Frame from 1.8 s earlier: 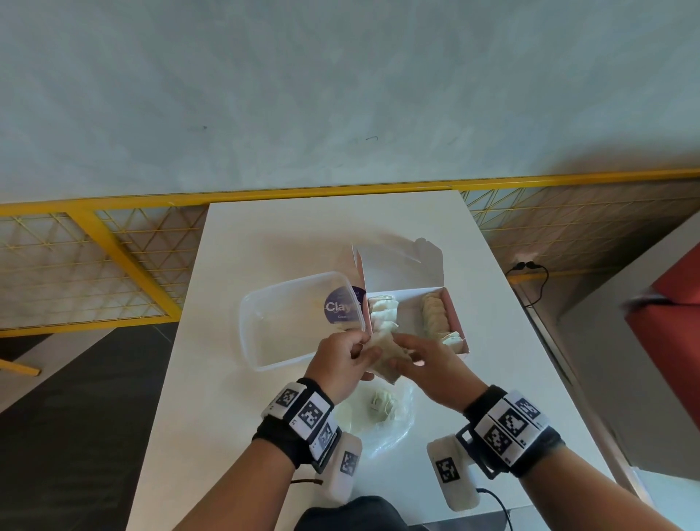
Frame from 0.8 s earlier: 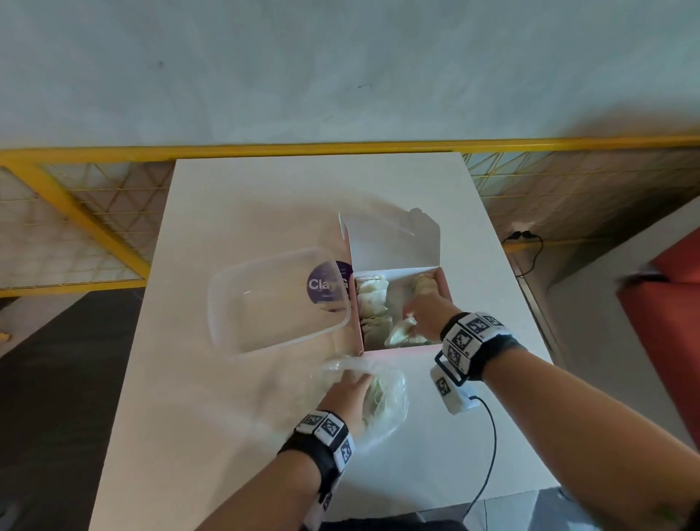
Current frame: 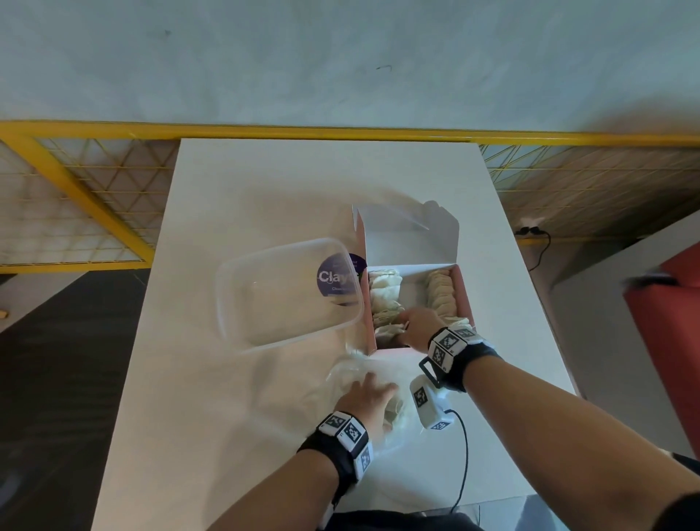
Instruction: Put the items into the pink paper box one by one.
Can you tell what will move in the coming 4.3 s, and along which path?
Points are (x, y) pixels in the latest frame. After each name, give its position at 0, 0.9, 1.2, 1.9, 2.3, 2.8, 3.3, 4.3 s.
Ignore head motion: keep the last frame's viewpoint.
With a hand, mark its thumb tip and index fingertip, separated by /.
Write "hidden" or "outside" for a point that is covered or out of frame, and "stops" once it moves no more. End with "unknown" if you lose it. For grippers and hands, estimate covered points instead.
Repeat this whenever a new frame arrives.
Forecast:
clear plastic bag: (366, 400) (340, 402) (297, 418) (328, 409) (331, 397) (322, 404) (316, 386) (319, 395)
bunch of pale tea bags: (390, 409) (340, 407) (310, 419) (338, 406) (341, 392) (295, 401) (302, 408) (308, 409)
left hand: (386, 426)/(393, 390) (325, 409)/(330, 402) (296, 425)/(301, 410) (337, 410)/(336, 404) (325, 390)/(350, 387) (290, 356)/(300, 381) (273, 390)/(265, 387) (273, 398)/(270, 385)
right hand: (402, 336)/(393, 324) (370, 366)/(359, 354) (353, 375)/(352, 330) (385, 385)/(388, 385) (369, 401)/(368, 398) (315, 385)/(314, 382) (324, 399)/(308, 383) (309, 416)/(303, 399)

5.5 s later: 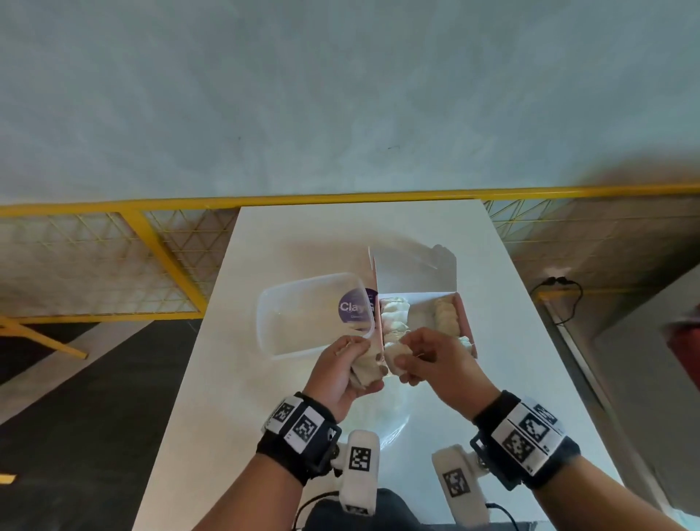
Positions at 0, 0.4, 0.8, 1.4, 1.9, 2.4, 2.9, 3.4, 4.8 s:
bunch of pale tea bags: (370, 367) (392, 351) (382, 357) (370, 352) (373, 352) (361, 335) (368, 335) (344, 334) (366, 361)
pale tea bag: hidden hidden hidden hidden (395, 341) (410, 316) (387, 328) (393, 351) (405, 358)
left hand: (370, 344)/(370, 346) (410, 341)/(406, 336) (399, 349)/(393, 341) (382, 340)/(382, 345) (394, 352)/(384, 348) (377, 320)/(375, 326) (374, 336)/(378, 326) (356, 323)/(357, 320) (373, 353)/(374, 352)
right hand: (396, 359)/(399, 349) (412, 345)/(411, 327) (407, 345)/(409, 328) (395, 356)/(391, 361) (398, 337)/(398, 339) (424, 301)/(420, 305) (390, 349)/(386, 346) (395, 347)/(395, 345) (407, 352)/(407, 351)

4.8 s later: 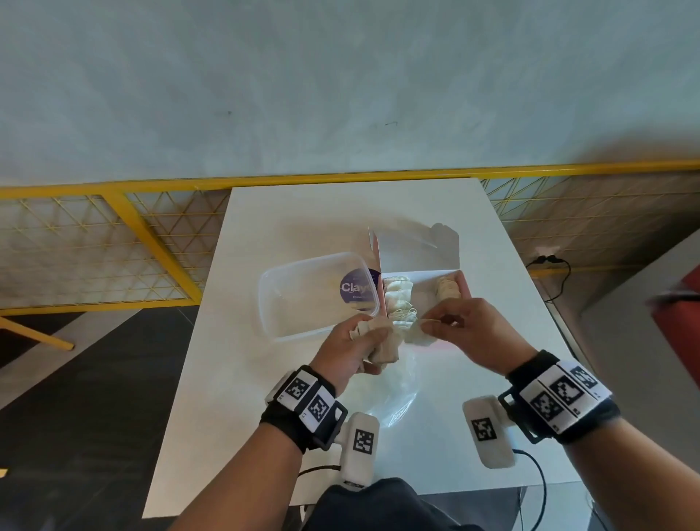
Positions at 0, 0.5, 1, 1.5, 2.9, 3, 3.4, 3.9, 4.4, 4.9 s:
bunch of pale tea bags: (378, 338) (336, 311) (370, 325) (378, 331) (381, 335) (377, 331) (370, 318) (375, 316) (371, 313) (365, 322)
pale tea bag: (420, 333) (408, 337) (397, 340) (405, 338) (415, 342) (414, 339) (403, 346) (404, 352) (408, 348) (457, 330)
left hand: (385, 330)/(386, 329) (340, 303)/(332, 295) (386, 330)/(382, 319) (398, 335)/(395, 319) (385, 315)/(396, 312) (377, 311)/(389, 311) (362, 299)/(391, 299) (360, 294)/(391, 294) (352, 285)/(391, 296) (369, 325)/(377, 316)
right hand: (422, 327)/(422, 326) (421, 370)/(421, 370) (398, 330)/(394, 311) (398, 323)/(402, 319) (412, 322)/(403, 302) (413, 322)/(402, 293) (397, 324)/(384, 318) (395, 336)/(378, 324) (395, 339)/(364, 310) (461, 323)/(457, 316)

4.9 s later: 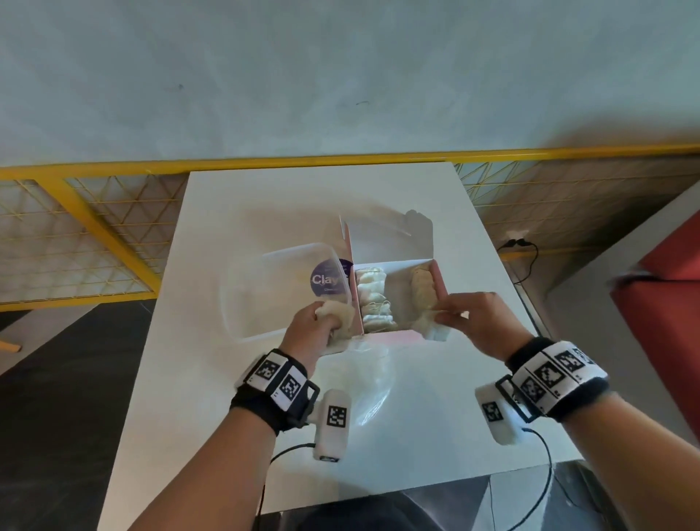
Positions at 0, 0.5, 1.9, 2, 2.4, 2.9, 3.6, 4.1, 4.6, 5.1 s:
bunch of pale tea bags: (336, 321) (367, 344) (365, 340) (365, 341) (359, 320) (362, 324) (340, 309) (359, 306) (355, 307) (330, 307)
pale tea bag: (431, 325) (445, 314) (437, 316) (436, 316) hidden hidden hidden hidden hidden hidden
left hand: (340, 323)/(348, 314) (365, 348)/(373, 325) (363, 340)/(370, 324) (363, 340)/(370, 323) (366, 324)/(364, 302) (361, 339)/(369, 313) (350, 314)/(346, 297) (342, 300)/(356, 296) (335, 302)/(346, 302) (320, 301)/(328, 304)
right hand: (435, 319)/(431, 311) (440, 298)/(444, 301) (447, 313)/(425, 286) (445, 312)/(424, 285) (412, 309)/(413, 282) (375, 317)/(381, 314) (378, 333)/(379, 329) (380, 307)/(379, 306) (380, 316)/(377, 309) (387, 360)/(383, 361)

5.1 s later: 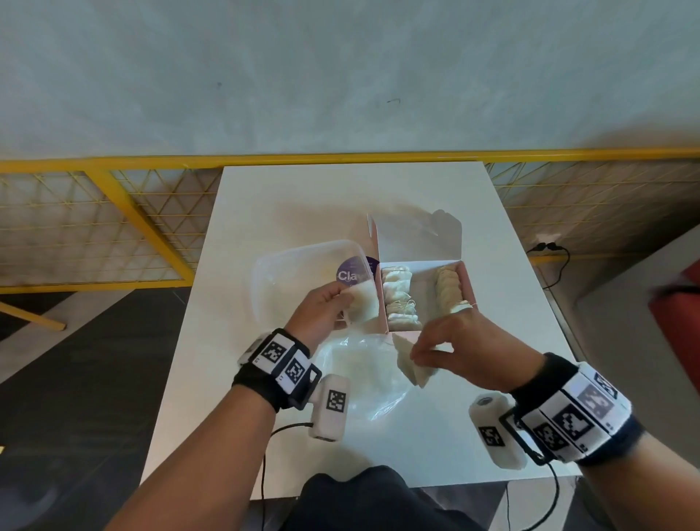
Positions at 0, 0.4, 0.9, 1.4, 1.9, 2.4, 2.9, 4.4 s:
bunch of pale tea bags: (359, 303) (408, 353) (411, 341) (407, 333) (405, 334) (404, 334) (430, 292) (398, 316)
left hand: (348, 297)/(357, 300) (399, 336)/(405, 341) (405, 340)/(407, 337) (399, 339)/(399, 324) (401, 335)/(407, 327) (406, 336)/(405, 334) (386, 322)/(389, 319) (379, 325)/(390, 324)
right hand: (414, 358)/(410, 359) (421, 357)/(417, 356) (426, 333)/(423, 330) (416, 322)/(415, 321) (412, 316)/(415, 321) (406, 347)/(403, 302) (434, 299)/(444, 300) (402, 322)/(397, 315)

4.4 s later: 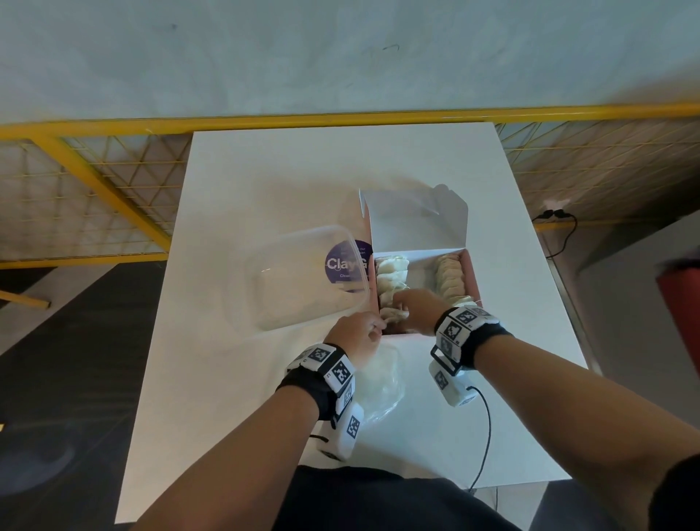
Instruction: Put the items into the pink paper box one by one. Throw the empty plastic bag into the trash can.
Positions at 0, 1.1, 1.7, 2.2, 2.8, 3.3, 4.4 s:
clear plastic bag: (375, 383) (375, 383) (375, 383) (375, 383) (335, 391) (356, 412) (442, 421)
left hand: (371, 329)/(383, 325) (375, 326)/(386, 308) (375, 328)/(384, 329) (299, 339)/(302, 336) (302, 379)/(292, 366) (310, 450)/(308, 427) (464, 461)/(452, 404)
right hand: (397, 322)/(392, 312) (400, 256)/(395, 292) (422, 243)/(410, 272) (432, 316)/(428, 318) (373, 398)/(365, 385) (425, 383)/(422, 393) outside/(455, 465)

